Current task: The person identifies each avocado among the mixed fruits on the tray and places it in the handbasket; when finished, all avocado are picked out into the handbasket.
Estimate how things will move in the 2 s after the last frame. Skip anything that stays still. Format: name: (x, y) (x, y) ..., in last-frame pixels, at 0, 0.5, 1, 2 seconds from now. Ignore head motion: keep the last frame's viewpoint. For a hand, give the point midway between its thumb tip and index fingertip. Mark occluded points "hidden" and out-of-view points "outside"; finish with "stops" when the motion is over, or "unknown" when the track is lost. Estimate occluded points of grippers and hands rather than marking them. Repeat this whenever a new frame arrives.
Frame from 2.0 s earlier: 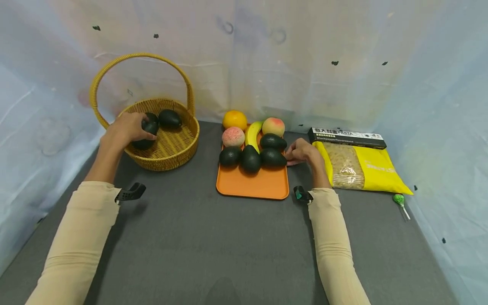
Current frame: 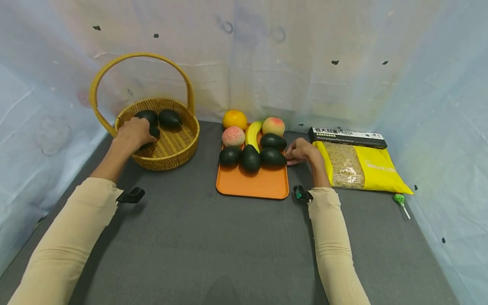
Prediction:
left hand: (147, 139) (143, 136) (145, 134) (154, 126)

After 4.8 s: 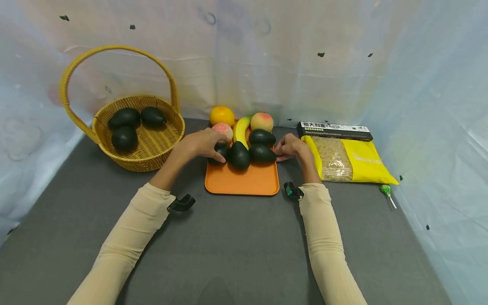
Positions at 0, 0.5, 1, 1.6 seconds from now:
dark green avocado: (218, 154) (218, 153) (213, 140) (183, 118)
left hand: (224, 153) (222, 152) (215, 138) (184, 112)

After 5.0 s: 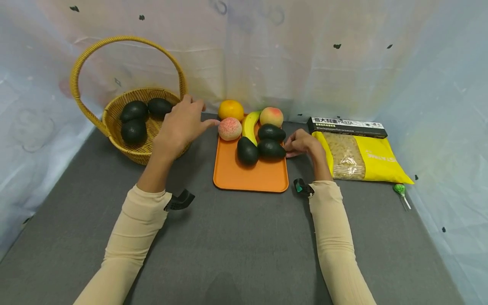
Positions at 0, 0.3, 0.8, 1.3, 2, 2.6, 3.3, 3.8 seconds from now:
dark green avocado: (247, 152) (247, 152) (245, 151) (241, 152) (242, 153) (240, 148) (220, 125) (191, 109)
left hand: (208, 118) (230, 123) (250, 146) (248, 152) (246, 149) (244, 142) (223, 116) (189, 97)

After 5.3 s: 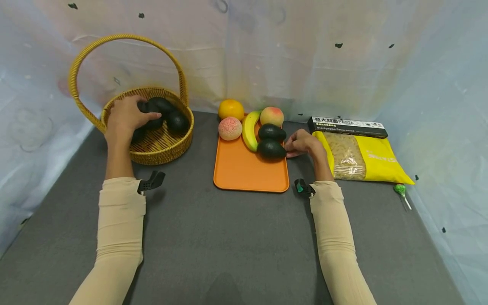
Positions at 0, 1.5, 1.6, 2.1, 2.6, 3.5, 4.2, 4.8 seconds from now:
left hand: (146, 105) (147, 110) (146, 110) (152, 113) (156, 108) (242, 124) (276, 149) (276, 152)

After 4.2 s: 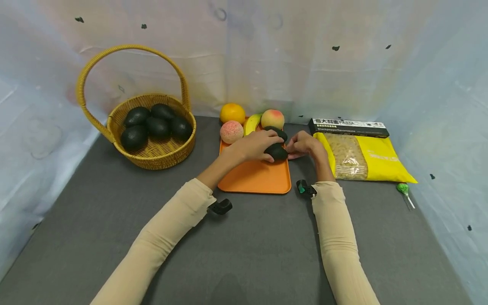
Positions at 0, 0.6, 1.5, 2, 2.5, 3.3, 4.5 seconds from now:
dark green avocado: (274, 152) (275, 153) (276, 148) (265, 148) (282, 176) (274, 164) (195, 126)
left hand: (276, 151) (277, 153) (274, 150) (261, 136) (285, 180) (274, 169) (197, 127)

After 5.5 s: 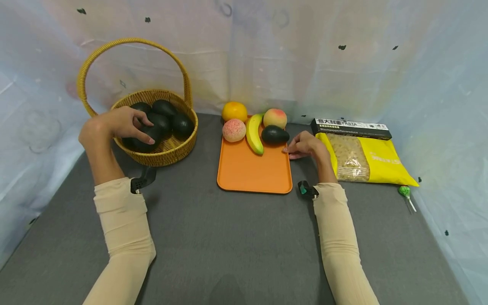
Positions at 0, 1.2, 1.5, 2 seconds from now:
left hand: (149, 136) (142, 138) (142, 135) (147, 124)

